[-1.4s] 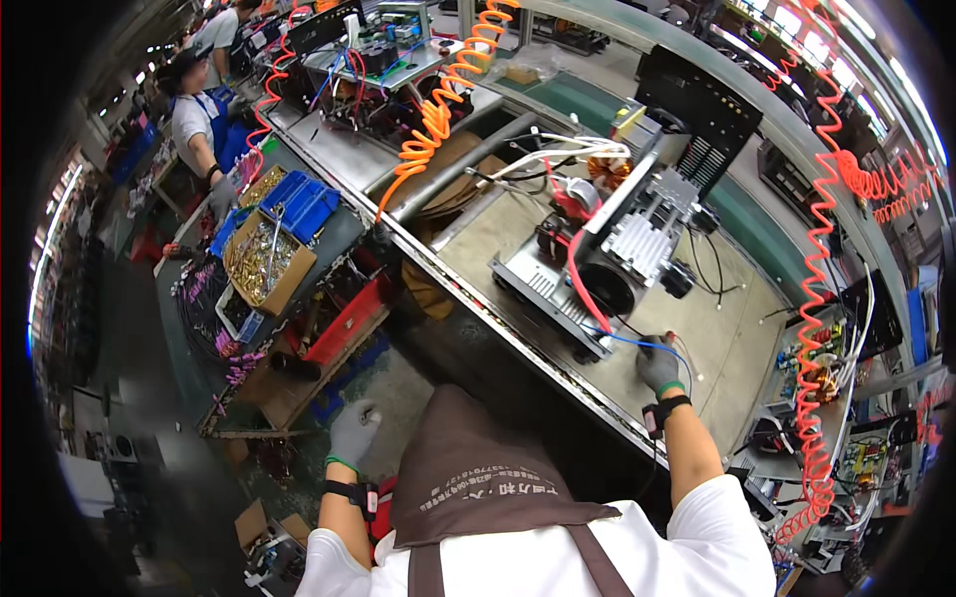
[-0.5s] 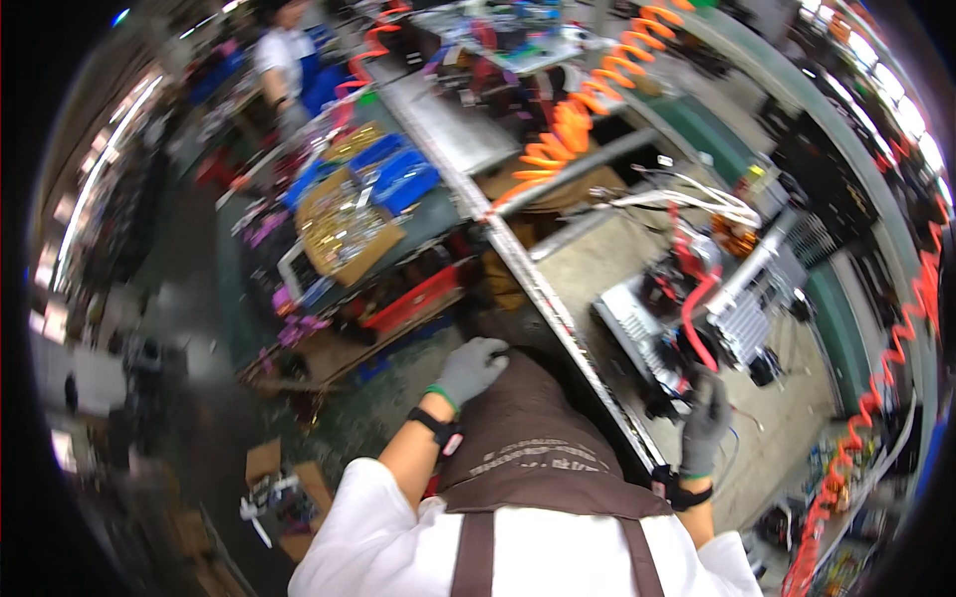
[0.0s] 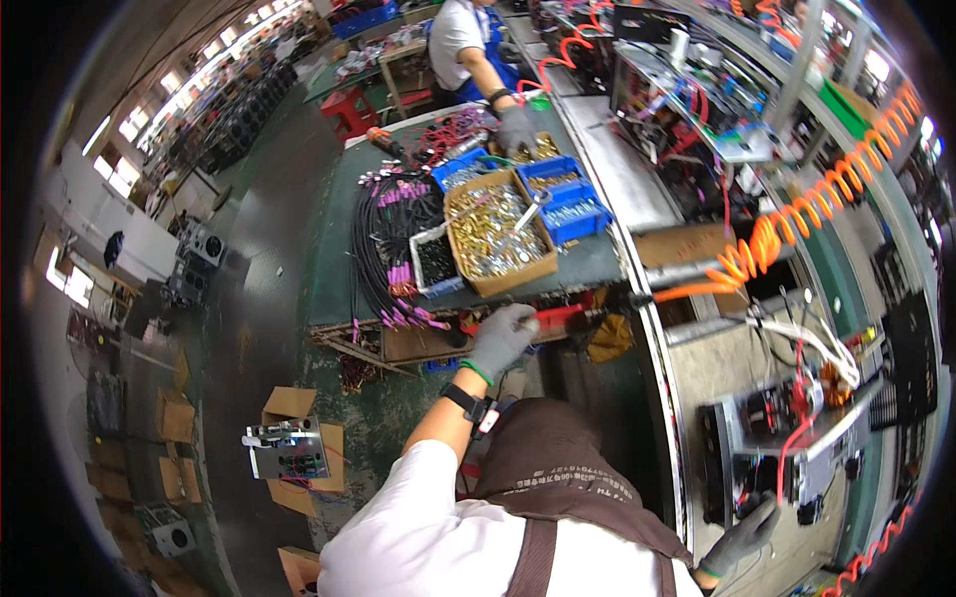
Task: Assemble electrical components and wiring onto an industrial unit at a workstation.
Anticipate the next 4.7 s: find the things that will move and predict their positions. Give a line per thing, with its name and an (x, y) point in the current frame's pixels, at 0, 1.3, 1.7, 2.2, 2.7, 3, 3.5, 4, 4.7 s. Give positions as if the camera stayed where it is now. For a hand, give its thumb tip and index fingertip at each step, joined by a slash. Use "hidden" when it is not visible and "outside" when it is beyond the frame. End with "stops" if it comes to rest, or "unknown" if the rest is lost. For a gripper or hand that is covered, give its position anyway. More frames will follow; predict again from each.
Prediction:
left hand: (534, 325)/(529, 313) (407, 203)/(408, 199) (398, 231)/(396, 234) (385, 180)/(395, 175) (403, 181)/(411, 179) (394, 196)/(390, 191) (379, 215)/(370, 207) (364, 137)/(364, 134) (450, 165)/(450, 166)
right hand: (770, 497)/(765, 487) (548, 182)/(550, 182) (552, 192)/(559, 191) (548, 173)/(553, 174) (536, 204)/(535, 207) (598, 237)/(594, 240) (579, 200)/(573, 211) (558, 170)/(553, 175) (567, 139)/(561, 157)

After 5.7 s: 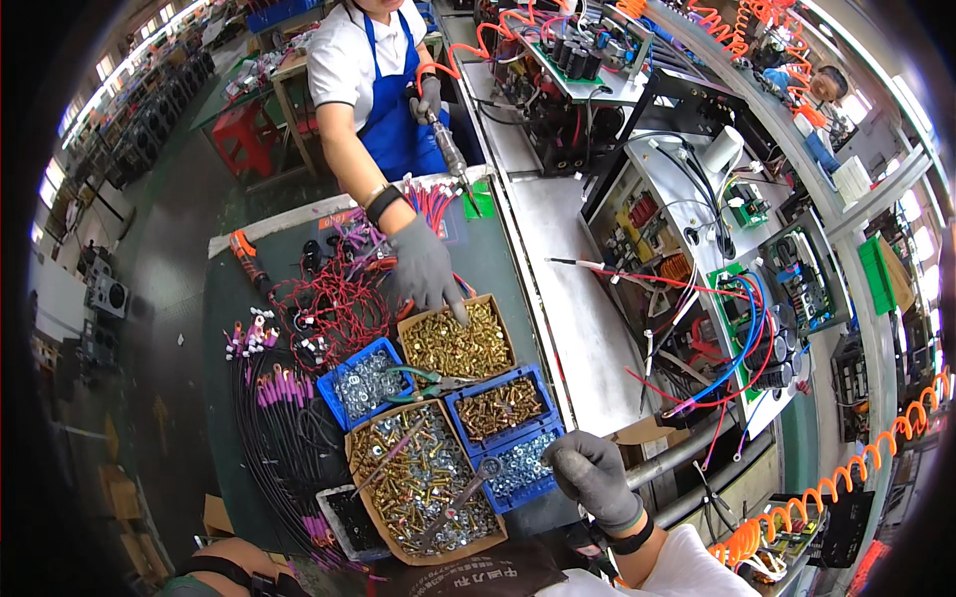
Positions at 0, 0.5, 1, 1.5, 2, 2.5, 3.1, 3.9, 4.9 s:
left hand: (369, 487)/(367, 480) (372, 496)/(369, 487) (376, 506)/(373, 497) (376, 531)/(374, 523) (337, 575)/(338, 562) (148, 538)/(151, 520) (308, 431)/(306, 424) outside/(203, 575) outside
right hand: (564, 452)/(547, 460) (559, 454)/(544, 462) (549, 474)/(533, 474) (501, 525)/(483, 505) (453, 586)/(442, 575) outside/(496, 583) outside outside outside

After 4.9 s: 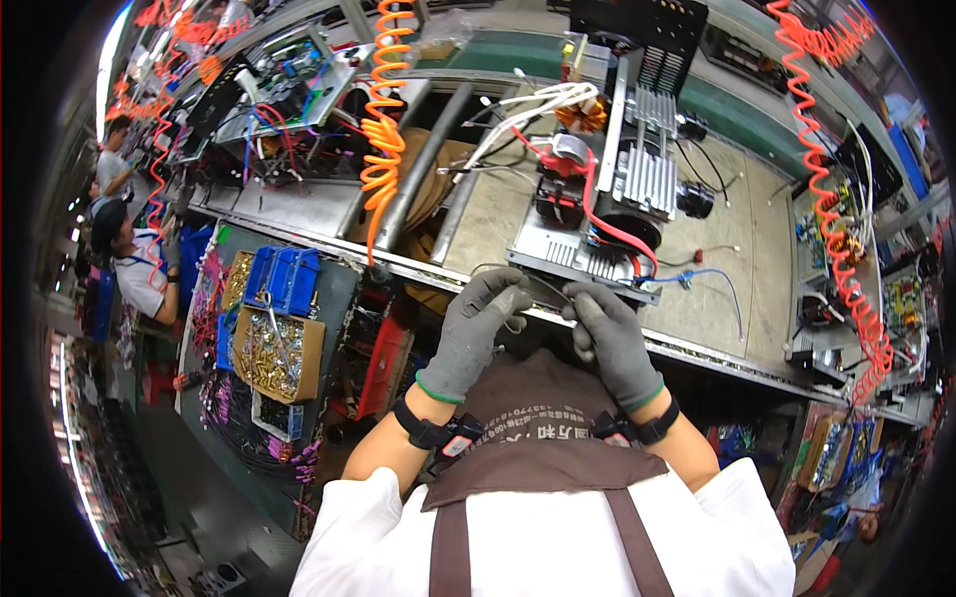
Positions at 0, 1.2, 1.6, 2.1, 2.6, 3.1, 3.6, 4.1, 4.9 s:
thin black wire with ring terminal: (515, 270) (514, 271) (446, 230) (446, 209) (450, 211) (470, 207) (525, 193) (505, 201) (476, 206)
short red cable lead: (527, 145) (527, 145) (527, 145) (527, 145) (527, 145) (527, 145) (527, 145) (520, 152) (526, 170)
left hand: (506, 286)/(513, 272) (490, 281)/(493, 261) (491, 241)/(510, 258) (501, 236)/(500, 224) (513, 247)/(512, 235) (526, 244)/(527, 235) (531, 183)/(546, 150) (499, 140)/(494, 126) (511, 217)/(523, 223)
right hand: (582, 301)/(566, 294) (561, 248)/(546, 249) (592, 219)/(588, 214) (531, 270)/(543, 254) (523, 275)/(530, 256) (537, 271)/(534, 259) (550, 253)/(556, 241) stops

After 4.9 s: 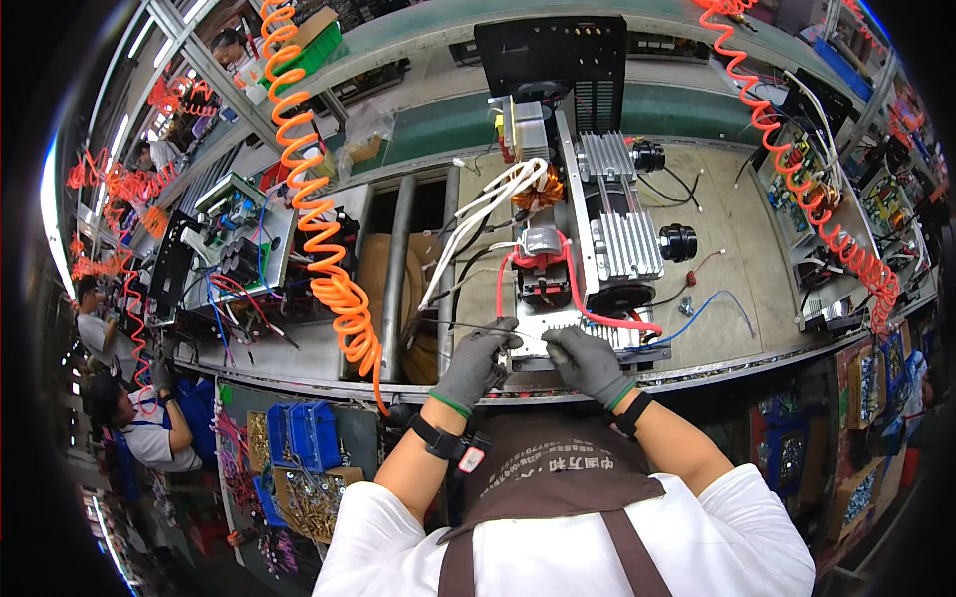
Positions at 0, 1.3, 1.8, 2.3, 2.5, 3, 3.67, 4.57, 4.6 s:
short red cable lead: (502, 273) (483, 260) (484, 262) (487, 263) (485, 263) (485, 265) (479, 266) (517, 251) (523, 248)
left hand: (504, 326)/(517, 324) (522, 296)/(527, 291) (521, 299)/(529, 294) (520, 310)/(522, 297) (515, 310)/(517, 295) (510, 295)/(520, 301) (503, 279)/(521, 281) (545, 291)/(535, 297) (547, 289)/(537, 294)
right hand: (551, 350)/(549, 338) (537, 324)/(540, 311) (535, 325)/(540, 316) (532, 330)/(535, 314) (532, 328)/(531, 315) (533, 323)/(546, 303) (535, 302)/(548, 285) (543, 322)/(549, 291) (547, 320)/(550, 289)

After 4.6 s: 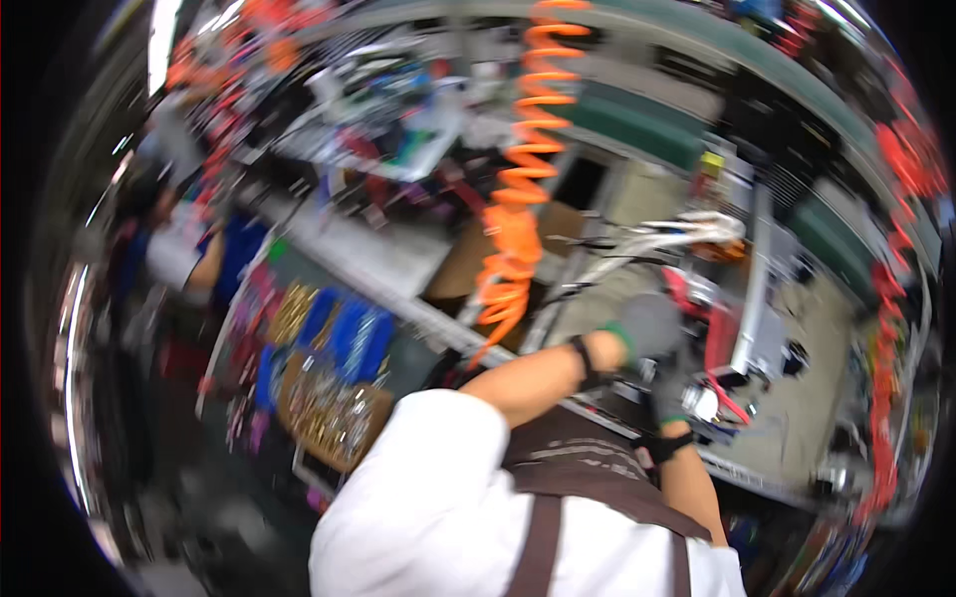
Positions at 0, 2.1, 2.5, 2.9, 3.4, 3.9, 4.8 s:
short red cable lead: (674, 284) (644, 272) (636, 269) (639, 269) (649, 266) (638, 262) hidden
left hand: (676, 333)/(662, 330) (611, 381)/(615, 370) (650, 325)/(659, 317) (654, 334)/(659, 327) (663, 327)/(661, 327) (651, 315)/(645, 314) (621, 325)/(633, 313)
right hand: (647, 355)/(668, 330) (662, 336)/(671, 330) (660, 337)/(669, 333) (651, 340)/(666, 332) (651, 340)/(664, 330) (791, 527)/(793, 525) (805, 580)/(812, 565)

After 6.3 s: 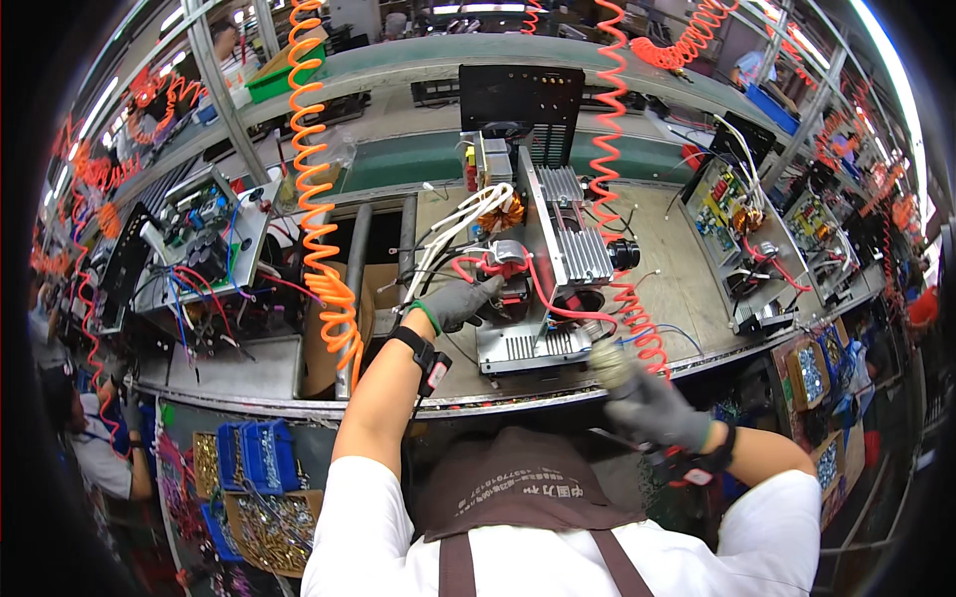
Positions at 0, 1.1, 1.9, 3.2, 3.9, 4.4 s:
pneumatic screwdriver: (624, 388) (543, 419) (524, 417) (529, 416) stops
red coiled air hose: (605, 209) (615, 216) (616, 215) (612, 189) (613, 212) (613, 217)
left hand: (505, 278)/(499, 302) (506, 288)/(501, 302) (502, 285)/(488, 299) (487, 301)/(490, 299) (489, 294)/(487, 303) (493, 289)/(487, 296)
right hand: (615, 406)/(614, 382) (538, 400)/(527, 414) (512, 394)/(511, 419) (533, 380)/(513, 406) (540, 379)/(515, 402) (515, 393)/(515, 417)

